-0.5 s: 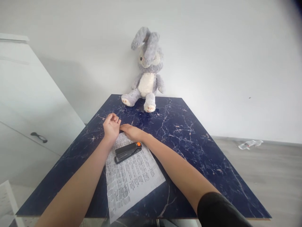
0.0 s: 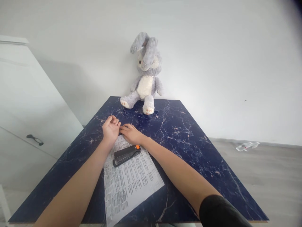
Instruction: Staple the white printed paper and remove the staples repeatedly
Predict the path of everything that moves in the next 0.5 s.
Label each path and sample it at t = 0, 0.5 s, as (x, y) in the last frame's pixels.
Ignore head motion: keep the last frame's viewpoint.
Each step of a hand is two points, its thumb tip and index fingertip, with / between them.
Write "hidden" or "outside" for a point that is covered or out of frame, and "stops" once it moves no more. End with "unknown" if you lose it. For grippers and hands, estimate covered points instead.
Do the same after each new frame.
white printed paper: (129, 178) (157, 165)
left hand: (114, 117)/(114, 120) (139, 128)/(139, 132)
right hand: (124, 135)/(119, 133) (156, 132)/(151, 128)

